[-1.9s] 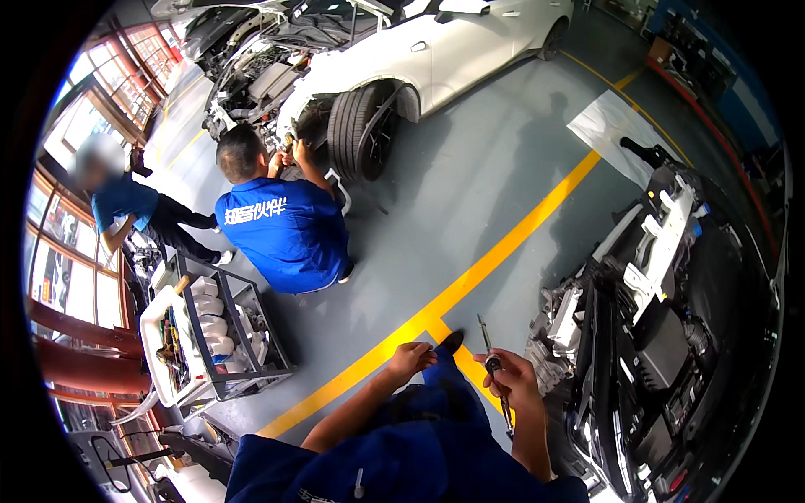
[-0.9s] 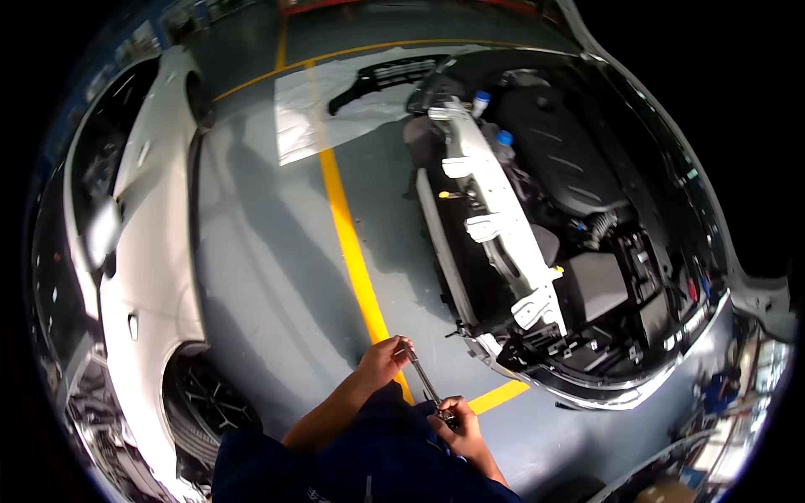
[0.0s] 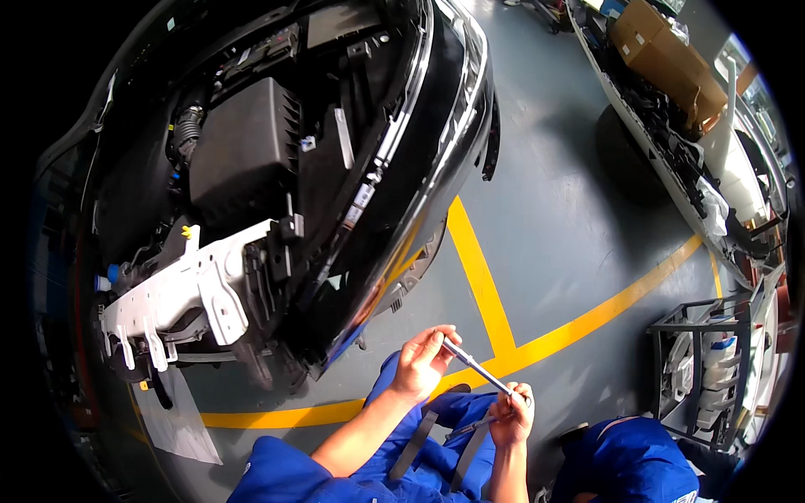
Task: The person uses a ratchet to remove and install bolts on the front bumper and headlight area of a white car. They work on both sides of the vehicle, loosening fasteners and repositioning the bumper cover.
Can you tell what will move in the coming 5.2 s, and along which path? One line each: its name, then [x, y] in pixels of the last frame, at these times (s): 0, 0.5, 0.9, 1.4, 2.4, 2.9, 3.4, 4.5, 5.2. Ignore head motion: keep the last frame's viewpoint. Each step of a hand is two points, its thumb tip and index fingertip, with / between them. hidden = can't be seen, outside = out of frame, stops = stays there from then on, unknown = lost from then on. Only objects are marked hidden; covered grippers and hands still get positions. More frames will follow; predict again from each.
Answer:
chrome ratchet wrench with extension and socket: [497, 384] [475, 358] [456, 353] [446, 328] [430, 319] [418, 317] [399, 321] [424, 316] [427, 309]
left hand: [437, 337]/[450, 330] [420, 320]/[431, 313] [322, 360]/[318, 337] [304, 388]/[276, 363] [293, 384]/[280, 360] [320, 343]/[289, 357] [313, 341]/[288, 362] [315, 338]/[288, 358] [390, 246]/[413, 241]
right hand: [516, 395]/[519, 392] [491, 370]/[491, 361] [461, 374]/[463, 353] [446, 347]/[452, 329] [427, 329]/[433, 314] [413, 330]/[423, 317] [392, 330]/[404, 322] [422, 319]/[429, 311] [428, 321]/[431, 310]

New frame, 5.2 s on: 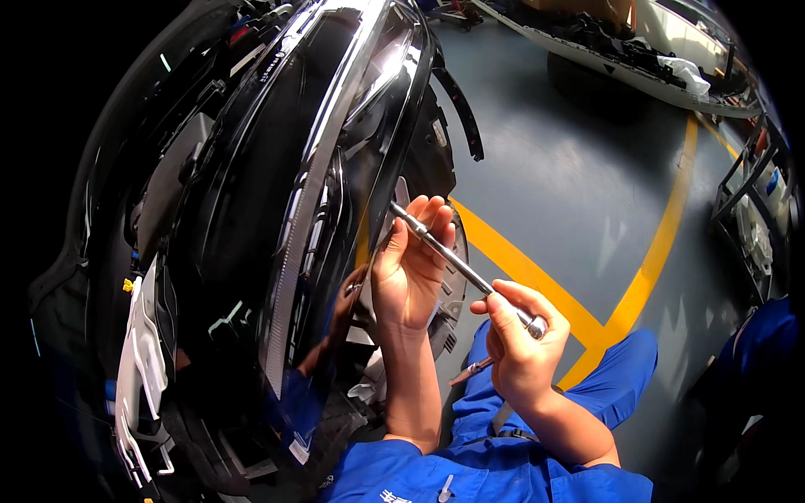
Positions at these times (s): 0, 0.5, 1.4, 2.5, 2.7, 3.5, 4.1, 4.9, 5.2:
chrome ratchet wrench with extension and socket: [484, 287] [484, 295] [488, 263] [460, 269] [472, 279] [468, 279] [464, 266] [437, 249] [450, 251]
left hand: [390, 222]/[418, 202] [390, 209]/[417, 204] [390, 211]/[410, 191] [384, 206]/[408, 190] [386, 205]/[408, 189] [387, 207]/[411, 189] [388, 209]/[408, 188] [372, 193]/[387, 173] [373, 191]/[384, 171]
right hand: [494, 301]/[492, 285] [480, 313]/[482, 285] [483, 294]/[476, 291] [470, 301]/[464, 282] [487, 294]/[468, 289] [485, 313]/[481, 290] [477, 298]/[475, 292] [476, 297]/[491, 298] [497, 254]/[489, 267]

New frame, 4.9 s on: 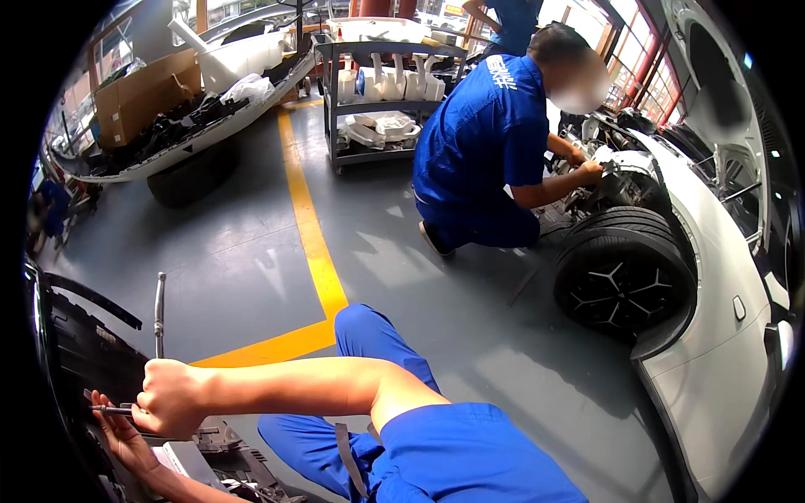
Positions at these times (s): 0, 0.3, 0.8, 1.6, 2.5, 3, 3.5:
chrome ratchet wrench with extension and socket: [136, 410] [143, 404] [132, 406] [147, 397] [148, 402] [135, 399] [139, 402]
right hand: [155, 412]/[160, 404] [138, 378]/[144, 390] [130, 400]/[139, 403] [134, 387]/[150, 402] [140, 386]/[144, 406] [132, 385]/[143, 397] [130, 404]/[143, 410]

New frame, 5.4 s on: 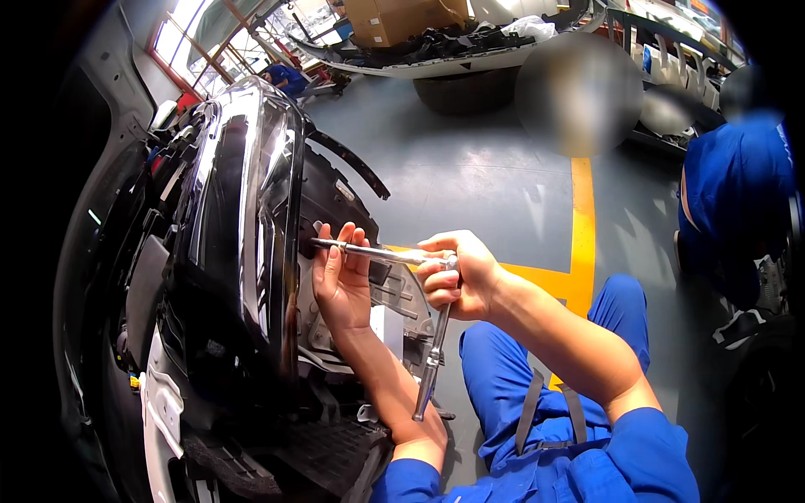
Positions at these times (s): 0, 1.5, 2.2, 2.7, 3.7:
chrome ratchet wrench with extension and socket: [425, 260] [369, 257] [375, 268] [366, 259] [368, 257]
left hand: [331, 247]/[328, 224] [311, 246]/[316, 225] stops
right hand: [423, 239]/[413, 249] [392, 260]/[398, 267] [406, 285]/[410, 277] [408, 281]/[412, 265] [396, 258]/[395, 253]

